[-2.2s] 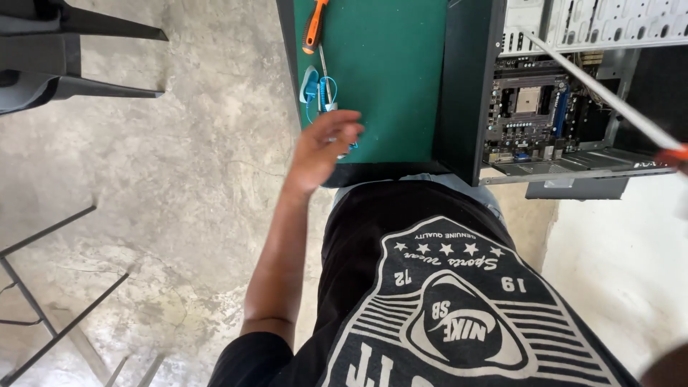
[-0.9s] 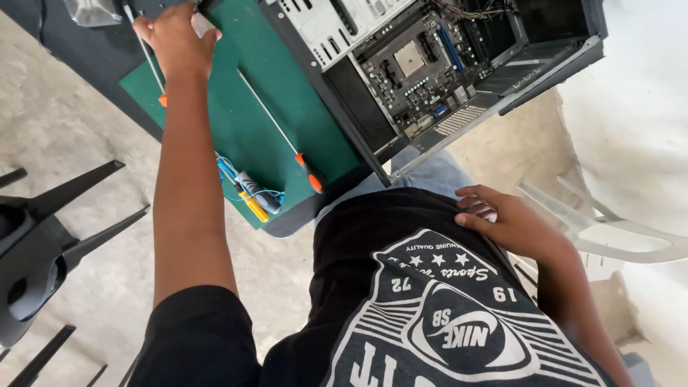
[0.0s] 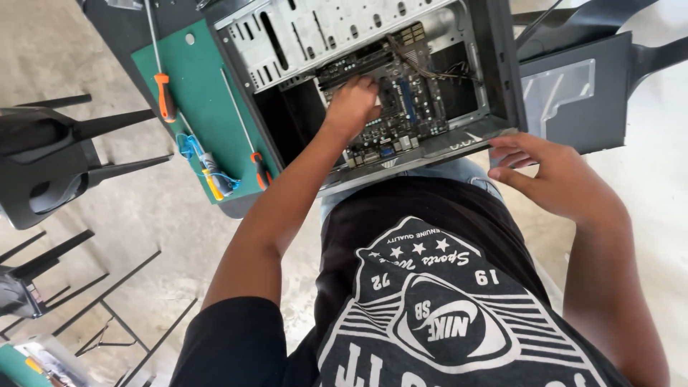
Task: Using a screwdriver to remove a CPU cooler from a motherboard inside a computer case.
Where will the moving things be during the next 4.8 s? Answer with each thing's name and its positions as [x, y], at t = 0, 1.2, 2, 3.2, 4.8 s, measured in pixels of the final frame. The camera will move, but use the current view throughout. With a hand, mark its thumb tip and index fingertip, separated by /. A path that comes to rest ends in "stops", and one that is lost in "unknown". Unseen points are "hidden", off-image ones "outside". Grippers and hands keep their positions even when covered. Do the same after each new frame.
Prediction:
square CPU chip: hidden [372, 99] [369, 101] hidden [364, 110]
left hand: [375, 108]/[371, 97] [367, 114]/[368, 104] [365, 121]/[368, 88] [370, 117]/[375, 112] [156, 166]/[154, 163]
right hand: [491, 172]/[489, 149] [494, 173]/[491, 155] [493, 171]/[493, 157] [453, 157]/[465, 128] unknown

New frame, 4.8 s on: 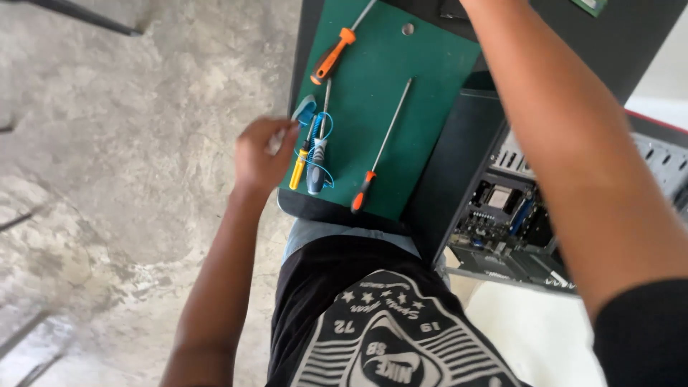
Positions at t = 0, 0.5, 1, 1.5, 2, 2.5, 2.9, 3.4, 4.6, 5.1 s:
aluminium CPU heatsink: hidden [541, 328] [508, 333] [513, 197] [507, 189] [502, 188] [494, 178] [491, 178] [512, 201] [512, 201]
small black cooler fan: hidden hidden hidden [346, 226] [381, 221] [382, 212] [369, 196] [346, 204] [253, 265] [357, 192]

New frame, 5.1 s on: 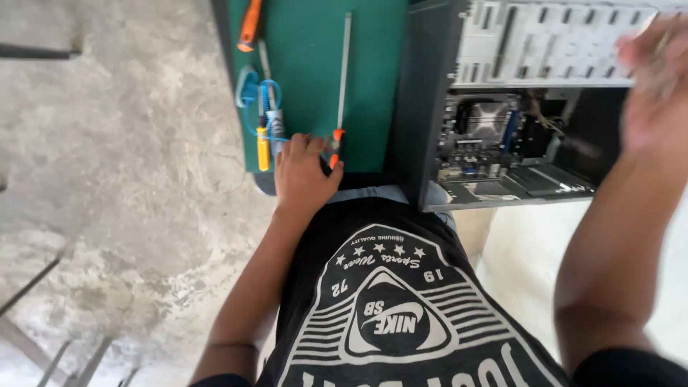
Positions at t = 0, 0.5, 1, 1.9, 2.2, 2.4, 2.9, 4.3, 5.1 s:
small black cooler fan: [326, 159] [372, 141] [369, 147] stops
metal heatsink retention clip: [660, 65] [560, 128] [522, 120] [497, 122] [492, 123] [491, 123] [482, 125] [479, 123] [486, 122]
left hand: [337, 164]/[323, 149] [443, 151]/[456, 135] [470, 145]/[486, 104] [481, 129]/[481, 123] [480, 131]/[476, 120] [484, 130]/[472, 122] [455, 123]/[454, 119] [446, 123]/[452, 113] [458, 124]/[458, 116]
right hand: [657, 48]/[645, 54] [565, 144]/[559, 135] [528, 122]/[526, 119] [513, 120]/[512, 119] [510, 121]/[508, 122] [502, 122]/[504, 123] [506, 122]/[503, 124] [509, 123]/[508, 137] [520, 120]/[527, 139]

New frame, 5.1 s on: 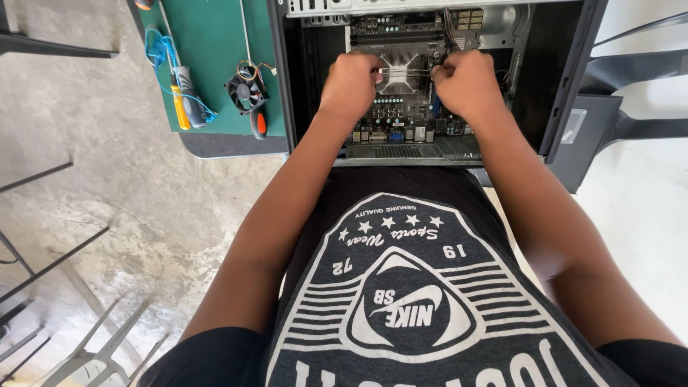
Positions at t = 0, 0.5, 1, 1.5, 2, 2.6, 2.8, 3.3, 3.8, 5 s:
right hand: [439, 68]/[448, 89] [435, 70]/[431, 84] [429, 76]/[434, 69] [438, 90]/[425, 78] [427, 78]/[425, 76] [420, 72]/[431, 66] [420, 80]/[428, 70] [425, 94]/[425, 66] [428, 92]/[429, 78] [413, 87]/[425, 69]

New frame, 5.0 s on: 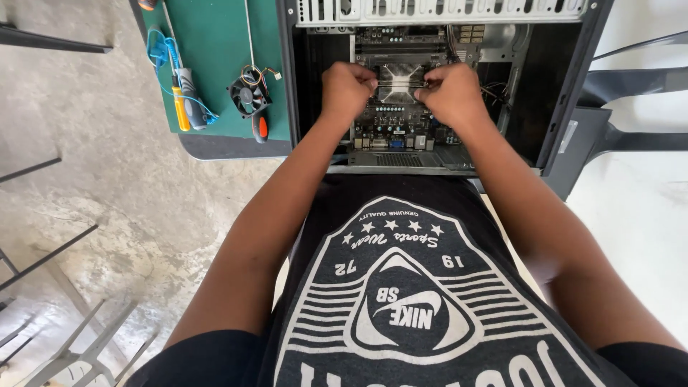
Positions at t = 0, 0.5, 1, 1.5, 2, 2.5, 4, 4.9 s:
left hand: [375, 83]/[373, 78] [368, 86]/[375, 78] [369, 88]/[374, 74] [368, 87]/[374, 78] [368, 89]/[377, 84] [372, 87]/[378, 83] [376, 84]/[380, 80] [219, 58]/[225, 54]
right hand: [413, 95]/[425, 77] [412, 115]/[423, 81] [416, 108]/[421, 78] [439, 97]/[424, 78] [430, 98]/[424, 71] [424, 95]/[422, 72] [426, 67]/[436, 71] outside

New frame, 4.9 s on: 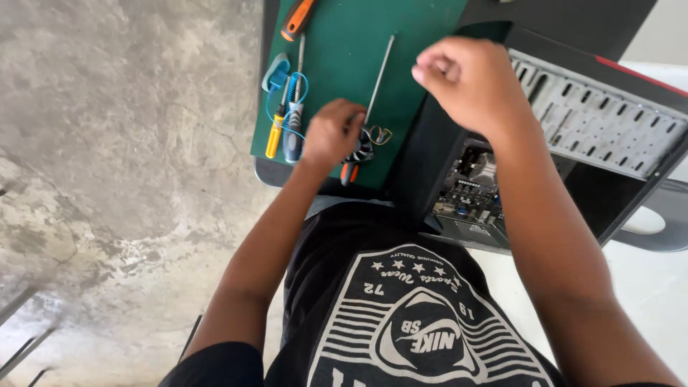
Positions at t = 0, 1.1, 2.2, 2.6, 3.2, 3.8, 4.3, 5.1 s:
left hand: [357, 113]/[361, 109] [373, 117]/[381, 115] [502, 173]/[524, 161] [500, 181]/[513, 176] [509, 186]/[512, 180] [507, 184]/[510, 181] [498, 188]/[503, 189] [367, 193]/[374, 188]
right hand: [420, 70]/[420, 65] [388, 24]/[382, 28] [521, 192]/[533, 171] [520, 192]/[515, 189] [510, 191]/[511, 187] [512, 190]/[510, 190] [513, 189]/[510, 187] [511, 200]/[519, 191]

